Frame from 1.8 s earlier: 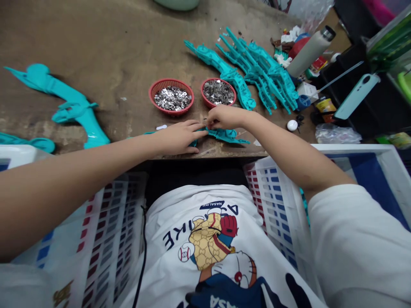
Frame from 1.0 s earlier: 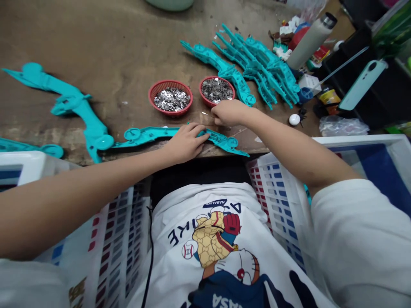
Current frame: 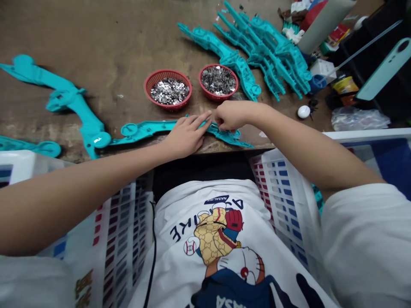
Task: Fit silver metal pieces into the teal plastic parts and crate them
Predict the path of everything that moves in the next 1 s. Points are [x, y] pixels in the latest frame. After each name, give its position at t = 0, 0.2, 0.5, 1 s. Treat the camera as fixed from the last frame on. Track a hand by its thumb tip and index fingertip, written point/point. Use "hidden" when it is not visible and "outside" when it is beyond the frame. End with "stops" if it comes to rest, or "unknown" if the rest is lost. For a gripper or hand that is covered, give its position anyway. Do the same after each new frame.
thin metal tool: [213, 120] [214, 122] [215, 126] [220, 98]
right hand: [222, 130]/[224, 132] [217, 132]/[223, 130] [220, 134]/[224, 131] [214, 114]/[213, 112]

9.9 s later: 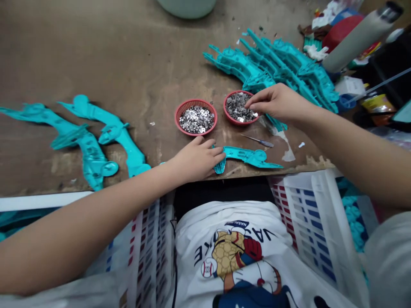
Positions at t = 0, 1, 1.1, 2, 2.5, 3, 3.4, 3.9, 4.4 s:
teal plastic part: [220, 158] [216, 156] [216, 156] [215, 156] [215, 157] [218, 160] [227, 154] [227, 153] [217, 152]
left hand: [214, 168]/[223, 158] [209, 131]/[209, 134] [208, 130]/[208, 132] [212, 127]/[206, 122] [200, 120]/[199, 119] [233, 146]/[226, 136] [225, 166]/[232, 156] [223, 165]/[229, 155] [216, 154]/[216, 155]
right hand: [243, 110]/[241, 111] [237, 154]/[241, 152] [237, 155]/[241, 153] [237, 158]/[243, 152] [235, 151]/[239, 148] [226, 145]/[219, 146] [240, 149]/[234, 152] [237, 145]/[231, 148] [243, 143]/[245, 142]

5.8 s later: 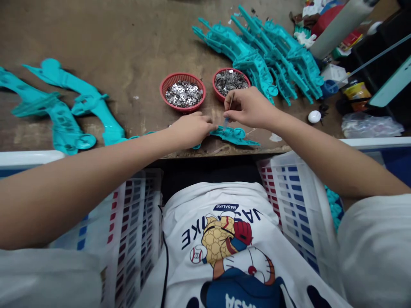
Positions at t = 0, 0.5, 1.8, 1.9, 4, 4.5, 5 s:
teal plastic part: [209, 133] [209, 131] [209, 132] [209, 132] [195, 138] [195, 138] hidden
teal plastic part: [91, 101] [91, 101] [91, 101] [91, 101] outside [175, 95] [193, 134]
thin metal tool: [230, 106] [231, 102] [228, 108] [229, 109] [240, 115] stops
left hand: [208, 132]/[215, 130] [206, 131]/[215, 129] [208, 132]/[214, 130] [208, 132]/[214, 130] [56, 34]/[61, 44] [156, 124]/[151, 107] [173, 147]/[175, 137]

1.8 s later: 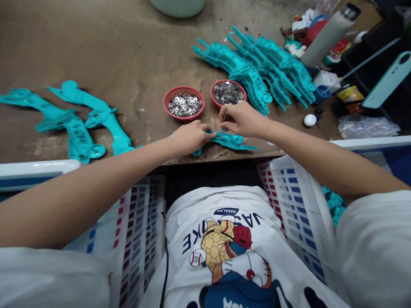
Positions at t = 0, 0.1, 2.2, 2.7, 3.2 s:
teal plastic part: [209, 139] [209, 139] [196, 144] [196, 144] hidden
teal plastic part: [103, 115] [103, 115] [36, 48] [177, 107] [194, 141]
thin metal tool: [225, 116] [227, 116] [237, 122] stops
left hand: [208, 139]/[214, 137] [208, 139]/[214, 137] [79, 63]/[82, 70] [160, 134]/[156, 118] [176, 154]/[178, 144]

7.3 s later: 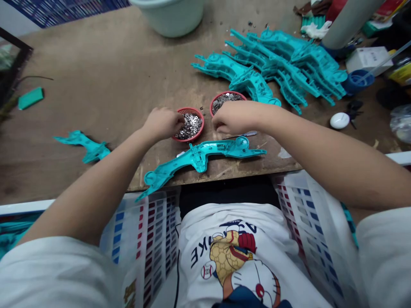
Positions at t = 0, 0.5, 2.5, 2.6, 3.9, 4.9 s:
thin metal tool: [244, 134] [244, 134] [237, 134] hidden hidden [254, 120]
left hand: [180, 124]/[180, 125] [185, 116]/[189, 123] [211, 154]/[211, 148] [212, 154]/[213, 147] [216, 153]/[222, 144] [218, 153]/[220, 147]
right hand: [218, 133]/[217, 136] [201, 128]/[190, 124] [227, 138]/[233, 135] unknown

